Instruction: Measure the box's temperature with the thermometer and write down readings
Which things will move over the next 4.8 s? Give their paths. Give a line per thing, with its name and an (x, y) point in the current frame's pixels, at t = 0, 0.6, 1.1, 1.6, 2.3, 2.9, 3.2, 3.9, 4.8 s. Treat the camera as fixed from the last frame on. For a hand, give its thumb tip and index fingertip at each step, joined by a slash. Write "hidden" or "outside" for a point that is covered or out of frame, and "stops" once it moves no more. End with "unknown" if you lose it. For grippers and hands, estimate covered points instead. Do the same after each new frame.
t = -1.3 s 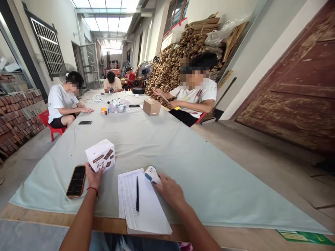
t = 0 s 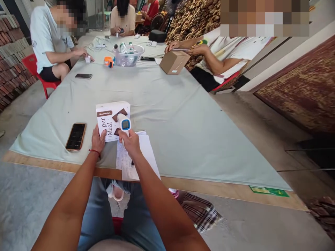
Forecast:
white and blue infrared thermometer: (124, 125) (141, 135) (165, 150) stops
black pen: (132, 163) (132, 163) (132, 163) (152, 145) (148, 150) (147, 149) (147, 150) (149, 150) (141, 151)
left hand: (105, 130)/(103, 125) (110, 133)/(99, 123) (107, 137)/(98, 131) (133, 162)/(132, 153) (135, 165)/(134, 156) (135, 166)/(134, 156) (134, 166)/(133, 156) (135, 166)/(133, 156) (108, 139)/(97, 135)
right hand: (119, 130)/(121, 136) (139, 143)/(140, 137) (148, 146)/(145, 141) (145, 143)/(144, 143) (138, 150)/(137, 150) (137, 150)/(137, 151) (138, 150)/(138, 151) (138, 150)/(138, 151) (148, 144)/(140, 138)

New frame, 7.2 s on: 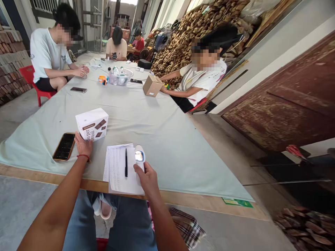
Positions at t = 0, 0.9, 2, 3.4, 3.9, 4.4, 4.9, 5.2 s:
black pen: (126, 162) (126, 162) (132, 163) (136, 164) (136, 164) (137, 164) (137, 164) (141, 169)
left hand: (92, 141)/(78, 131) (116, 168)/(114, 159) (117, 167)/(119, 162) (118, 169)/(120, 166) stops
right hand: (135, 164)/(134, 162) (137, 163)/(139, 158) (130, 160)/(128, 155) (126, 163)/(125, 164) (126, 164)/(125, 164) (127, 163)/(126, 164) (127, 163)/(126, 163) (131, 161)/(129, 160)

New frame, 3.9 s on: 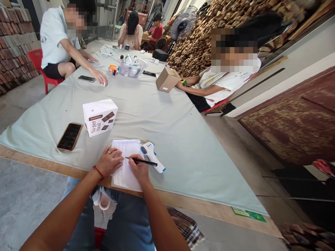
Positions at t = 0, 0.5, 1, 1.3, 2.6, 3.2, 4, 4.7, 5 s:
white Super Meal box: (100, 117) (100, 117) (100, 117) (100, 117) (98, 116) (109, 130) stops
white and blue infrared thermometer: (152, 156) (152, 156) (152, 156) (152, 156) (151, 144) (129, 137) (120, 135) stops
black pen: (142, 161) (143, 161) (142, 161) (146, 166) (130, 161) stops
left hand: (122, 164)/(124, 160) (122, 164)/(124, 160) (122, 164)/(124, 160) (121, 164)/(123, 160) (100, 126)/(87, 115) (98, 134)/(98, 129) (99, 134)/(98, 130) (107, 141)/(98, 130) (107, 141)/(99, 131)
right hand: (131, 159)/(130, 159) (131, 159)/(130, 159) (131, 159)/(131, 159) (137, 157)/(134, 156) (146, 148)/(146, 146) (122, 144)/(122, 151) (114, 141)/(114, 145) (115, 140)/(115, 145) (116, 142)/(117, 147)

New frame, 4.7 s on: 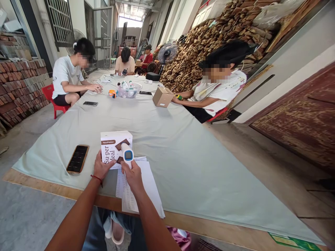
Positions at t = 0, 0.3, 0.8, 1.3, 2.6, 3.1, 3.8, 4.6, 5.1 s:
white Super Meal box: (116, 149) (116, 148) (113, 146) (106, 142) (107, 144) stops
white and blue infrared thermometer: (127, 155) (128, 155) (146, 167) (155, 175) (157, 171) (156, 169) (163, 176) stops
black pen: (140, 182) (140, 182) (140, 182) (140, 182) (140, 182) (140, 182) (145, 184) (157, 185) (155, 184)
left hand: (114, 161)/(105, 150) (115, 161)/(106, 151) (112, 159)/(100, 147) (107, 155)/(92, 146) (120, 167)/(118, 156) (133, 186)/(132, 176) (132, 186)/(131, 176) (131, 185)/(129, 174) (130, 183)/(129, 176)
right hand: (121, 160)/(122, 165) (123, 162)/(125, 167) (141, 174)/(142, 182) (150, 180)/(150, 189) (156, 177)/(160, 171) (155, 175)/(157, 168) (144, 178)/(145, 171) (143, 181)/(143, 179) (141, 180)/(141, 182)

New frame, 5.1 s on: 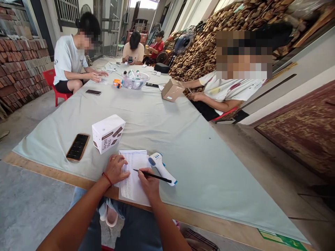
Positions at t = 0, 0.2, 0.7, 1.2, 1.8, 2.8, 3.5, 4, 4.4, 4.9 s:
black pen: (153, 176) (151, 176) (150, 175) (150, 175) (150, 175) (150, 175) (151, 175) (151, 176) (150, 175) (146, 175)
right hand: (139, 171)/(139, 172) (138, 171)/(138, 172) (138, 171)/(137, 172) (137, 171)/(137, 172) (137, 171)/(138, 172) (138, 171)/(138, 172) (139, 171)/(139, 173) (139, 171)/(139, 173) (139, 171)/(139, 174) (147, 170)/(139, 161)

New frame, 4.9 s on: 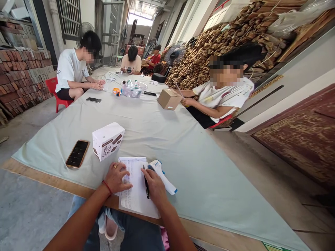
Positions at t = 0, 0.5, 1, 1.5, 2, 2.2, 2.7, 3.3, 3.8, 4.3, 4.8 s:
white Super Meal box: (108, 141) (108, 141) (108, 141) (108, 141) (108, 141) (108, 141) (108, 141) (108, 141) (108, 141) (107, 139) (114, 149)
white and blue infrared thermometer: (162, 176) (162, 176) (155, 168) (157, 170) (159, 167) (158, 168) (151, 172) (153, 170) stops
black pen: (146, 183) (147, 182) (138, 181) stops
left hand: (131, 187)/(129, 177) (132, 186)/(130, 175) (132, 186)/(130, 175) (132, 186)/(130, 174) (132, 185)/(130, 174) (132, 185)/(130, 174) (132, 186)/(130, 174) (132, 186)/(130, 174) (132, 185)/(130, 173) (105, 153)/(89, 145) (107, 154)/(104, 150)
right hand: (147, 178)/(139, 168) (148, 177)/(139, 168) (157, 174)/(158, 168) (160, 177)/(161, 171) (158, 174)/(164, 167) (156, 175)/(162, 167) (144, 179)/(143, 174) (149, 177)/(151, 171) (156, 179)/(160, 174) stops

